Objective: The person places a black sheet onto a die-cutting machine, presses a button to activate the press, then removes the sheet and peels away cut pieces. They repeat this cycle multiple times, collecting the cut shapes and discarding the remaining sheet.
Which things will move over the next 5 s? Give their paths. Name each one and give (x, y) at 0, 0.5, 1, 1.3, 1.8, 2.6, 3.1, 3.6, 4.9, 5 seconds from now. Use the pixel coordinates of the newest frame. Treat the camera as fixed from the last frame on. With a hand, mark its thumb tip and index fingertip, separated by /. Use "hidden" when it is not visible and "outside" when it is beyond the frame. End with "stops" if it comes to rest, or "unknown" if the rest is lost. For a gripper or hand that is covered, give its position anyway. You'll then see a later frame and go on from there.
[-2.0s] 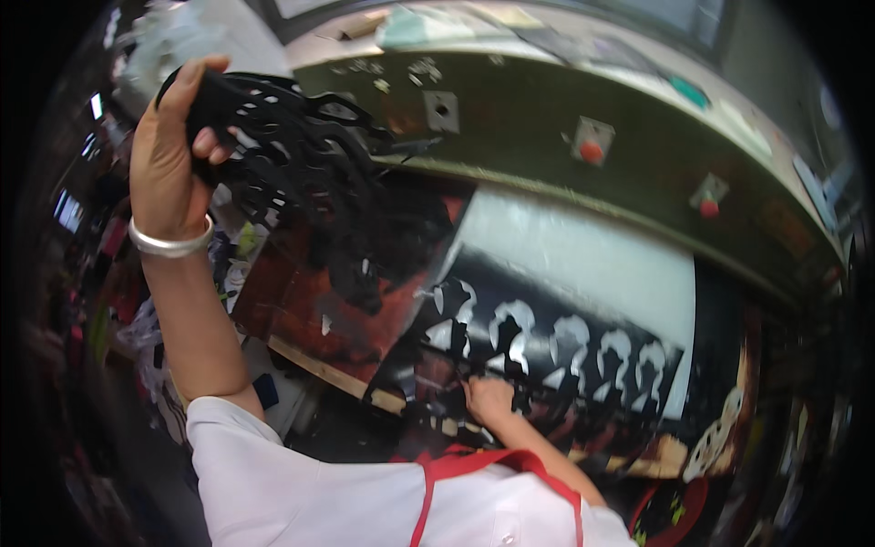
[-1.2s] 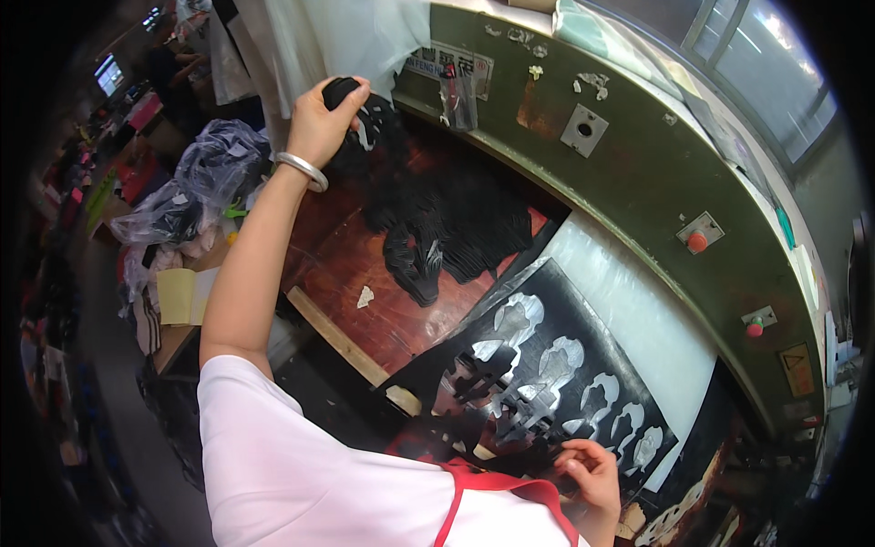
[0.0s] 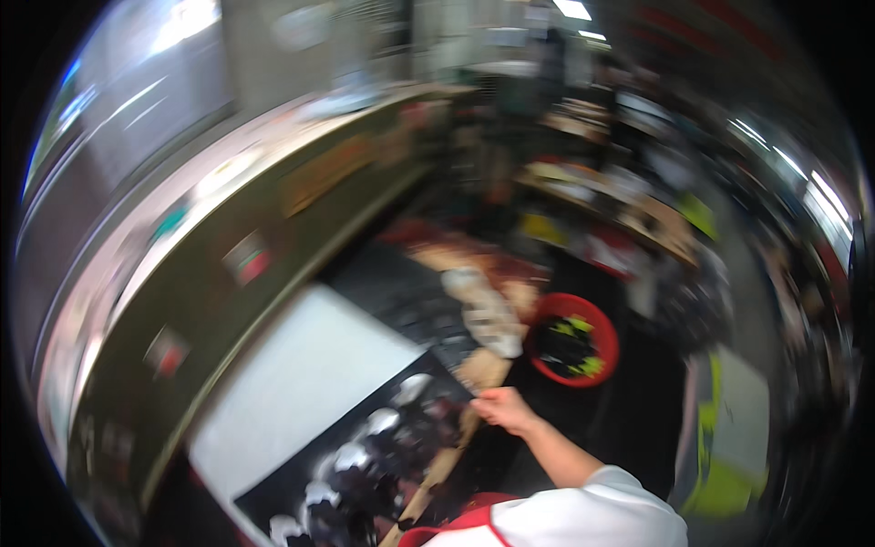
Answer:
black rubber sheet: (366, 458) (513, 481) (703, 527) outside hidden hidden hidden hidden hidden hidden
black rubber sheet: (643, 397) (643, 397) (643, 397) (643, 397) (643, 397) (643, 397) (643, 397) (626, 431) (682, 543) outside
left hand: outside (395, 468)/(396, 458) (645, 499)/(637, 498) (738, 492)/(732, 496) unknown
right hand: (471, 402)/(470, 407) (652, 486)/(644, 491) unknown

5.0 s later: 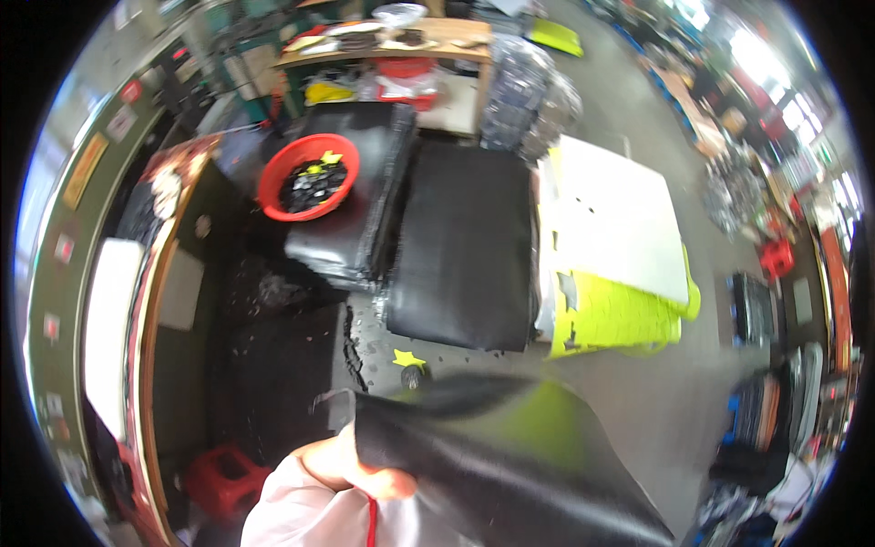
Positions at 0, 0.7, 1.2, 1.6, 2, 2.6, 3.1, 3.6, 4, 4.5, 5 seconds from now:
black rubber sheet: (506, 465) (142, 339) (134, 351) (124, 333) (136, 325) (139, 325) (119, 337) (113, 326) stops
white sole-shaped cutting die: (165, 191) (165, 191) (165, 191) (165, 191) (181, 189) (161, 198) (113, 252) (105, 381) stops
red wooden sliding press tray: (130, 328) (130, 328) (130, 328) (130, 328) (130, 328) (130, 328) (130, 328) (130, 328) (122, 378) (115, 359) (119, 360)
left hand: (424, 458)/(448, 429) (62, 423)/(72, 414) (156, 457)/(164, 463) (110, 398)/(106, 403) (117, 367)/(107, 369) (100, 355)/(96, 357) (133, 420)/(121, 420) (129, 406)/(115, 409) (118, 403)/(107, 400) (116, 392)/(114, 394) (119, 394)/(120, 396)
right hand: (541, 403)/(540, 396) (225, 253)/(227, 261) (163, 242)/(170, 250) (118, 237)/(121, 229) (198, 222)/(195, 187) (178, 180)/(173, 197) (118, 259)/(134, 248) (125, 398)/(103, 376) (102, 325)/(100, 302) (77, 252)/(83, 220) (125, 316)/(125, 315)

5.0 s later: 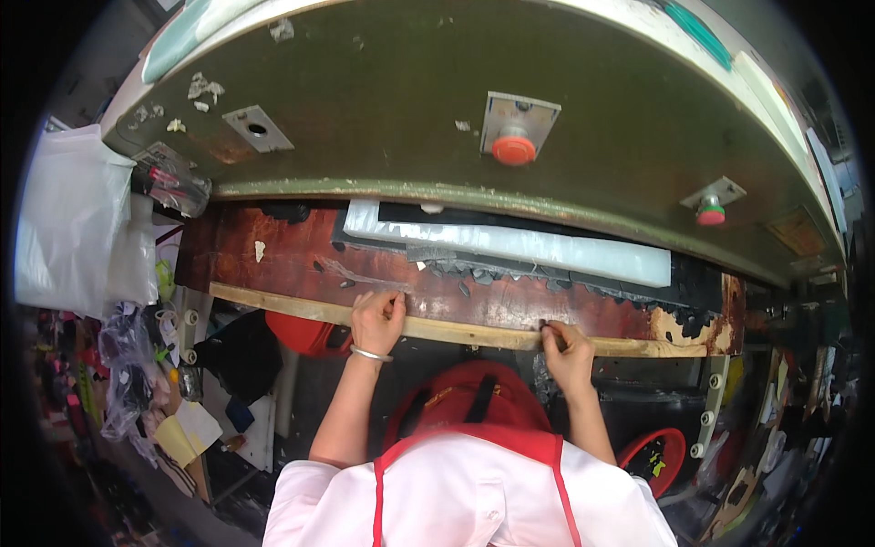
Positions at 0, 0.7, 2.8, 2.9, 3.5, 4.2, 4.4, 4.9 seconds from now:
black rubber sheet: (520, 223) (520, 223) (520, 223) (520, 223) (490, 325) (517, 281) (548, 234) (548, 234)
white sole-shaped cutting die: (432, 208) (427, 262) (487, 243) (487, 243) (533, 333) (535, 258) stops
red wooden sliding press tray: (462, 284) (419, 349) (476, 314) (474, 319) (449, 357) (468, 325) (474, 308) (491, 285)
left hand: (400, 297)/(396, 298) (383, 337)/(382, 308) (405, 336)/(406, 333) (406, 336)/(407, 331) (405, 406)/(408, 376) (405, 332)/(404, 306) (423, 332)/(423, 314) (429, 293)/(429, 288)
right hand: (547, 333)/(548, 326) (407, 335)/(431, 276) (544, 323)/(557, 306) (528, 311)/(552, 280) (516, 416)/(572, 351) (578, 280)/(639, 249) (684, 205)/(734, 223) (581, 302)/(601, 292)

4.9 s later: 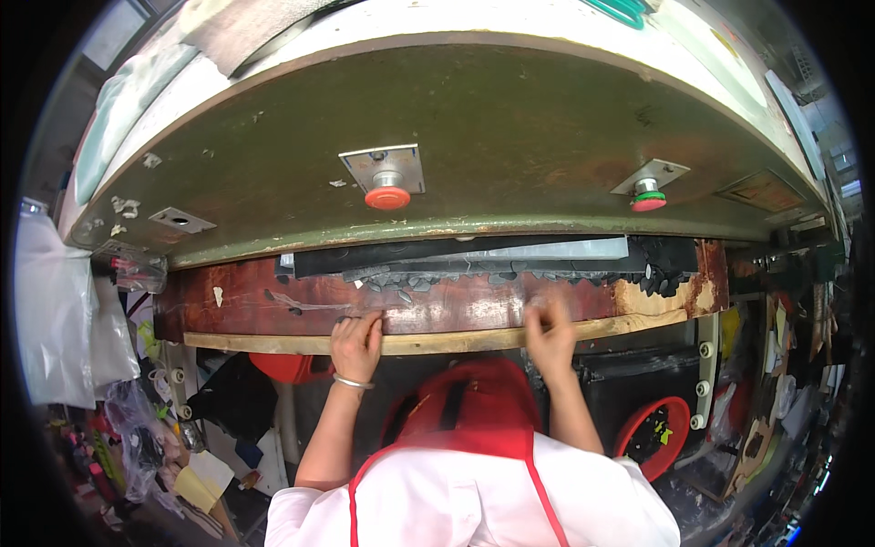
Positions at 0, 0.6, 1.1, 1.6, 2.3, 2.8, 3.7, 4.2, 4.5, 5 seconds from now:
black rubber sheet: (458, 250) (458, 250) (430, 377) (446, 341) (456, 259) (456, 259) (454, 349) (469, 347) (461, 344) (444, 315)
white sole-shaped cutting die: (472, 275) (472, 279) (540, 360) (526, 307) (517, 245) (517, 245) (640, 382) (655, 414) (586, 331) (578, 292)
red wooden sliding press tray: (444, 298) (434, 348) (437, 358) (437, 358) (446, 315) (454, 302) (454, 343) stops
left hand: (378, 322)/(377, 317) (384, 373)/(380, 360) (389, 430)/(387, 402) (385, 398)/(383, 368) (385, 329)/(386, 321) (389, 352)/(385, 355) (390, 420)/(393, 394) (386, 409)/(391, 383) (387, 405)/(390, 379) (385, 368)/(386, 340)
right hand: (532, 305)/(553, 291) (465, 326)/(497, 272) (519, 432)/(575, 367) (509, 366)/(558, 319) (616, 191)/(683, 197) (524, 357)/(524, 352) (615, 437)/(663, 397) (650, 440)/(649, 415) (560, 394)/(594, 364) (540, 372)/(568, 341)

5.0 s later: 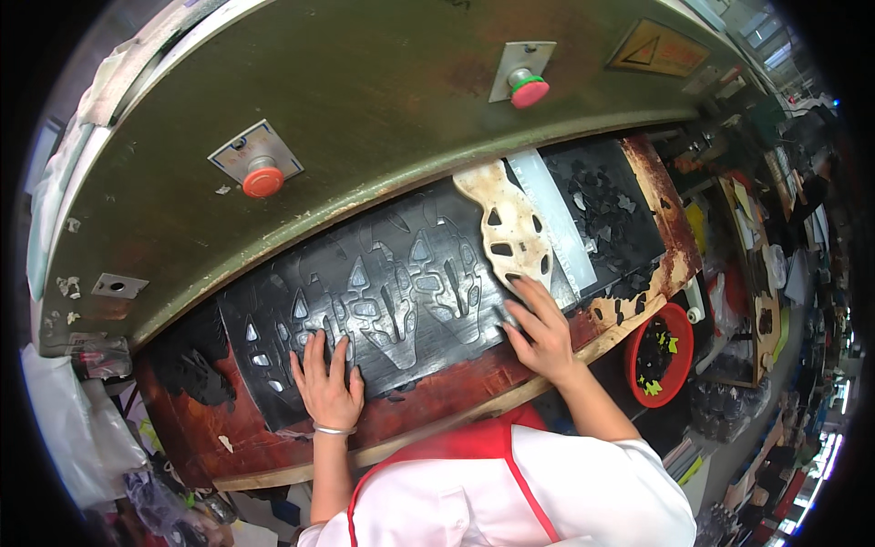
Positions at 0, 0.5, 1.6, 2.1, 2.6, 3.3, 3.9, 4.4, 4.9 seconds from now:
black rubber sheet: (383, 294) (387, 257) (387, 257) (387, 257) (387, 257) (459, 332) (432, 329) (433, 355) (422, 338)
white sole-shaped cutting die: (509, 223) (481, 199) hidden (461, 180) (476, 215) (650, 266) (650, 284) stops
red wooden sliding press tray: (417, 321) (413, 307) (488, 200) (475, 221) (399, 318) stops
bunch of black cut pieces: hidden hidden hidden hidden hidden hidden (530, 316) (367, 250) (459, 326)
left hand: (352, 369)/(342, 341) (324, 351)/(319, 333) (304, 278)/(301, 273) (332, 332)/(327, 327) (409, 315)/(404, 285) (497, 388)/(499, 358) (515, 296)/(509, 300) (353, 233)/(346, 204) (445, 294)/(448, 290)
right hand: (504, 317)/(516, 274) (474, 219)/(526, 171) (427, 232)/(437, 215) (451, 286)/(462, 276) (466, 287)/(488, 218) (624, 310)/(659, 276) (547, 354)/(555, 352) (555, 381)/(544, 356) (510, 372)/(492, 367)

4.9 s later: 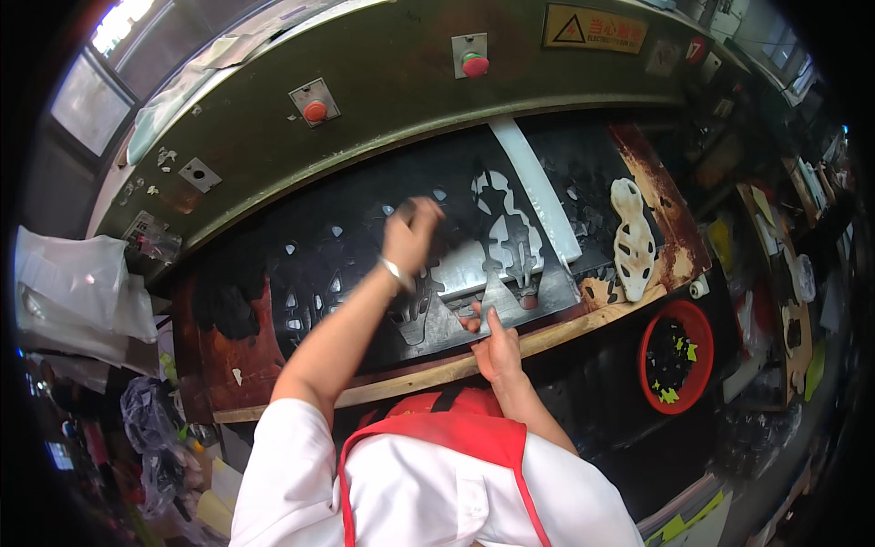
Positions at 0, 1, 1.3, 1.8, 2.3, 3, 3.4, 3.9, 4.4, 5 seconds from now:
black rubber sheet: (410, 253) (394, 264) (409, 262) (393, 266) (395, 267) (375, 281) (384, 271) (397, 265) (383, 268) (359, 263)
bunch of black cut pieces: (437, 239) (419, 268) (301, 158) (350, 264) (281, 206) (317, 297) (292, 276) (123, 225) (102, 285) (212, 303)
left hand: (425, 206)/(431, 211) (415, 276)/(420, 276) (240, 112)/(256, 115) (370, 295)/(370, 281) (230, 166)/(245, 171) (353, 355)/(345, 337) (299, 286)/(304, 276) (67, 212)/(80, 194) (74, 263)/(80, 259) (181, 284)/(177, 278)
right hand: (491, 309)/(476, 305) (450, 329)/(434, 323) (464, 315)/(447, 319) (428, 357)/(417, 345) (431, 331)/(415, 341) (383, 376)/(376, 362) (389, 359)/(381, 342) (398, 354)/(391, 347) (402, 361)/(404, 355) (472, 368)/(459, 360)

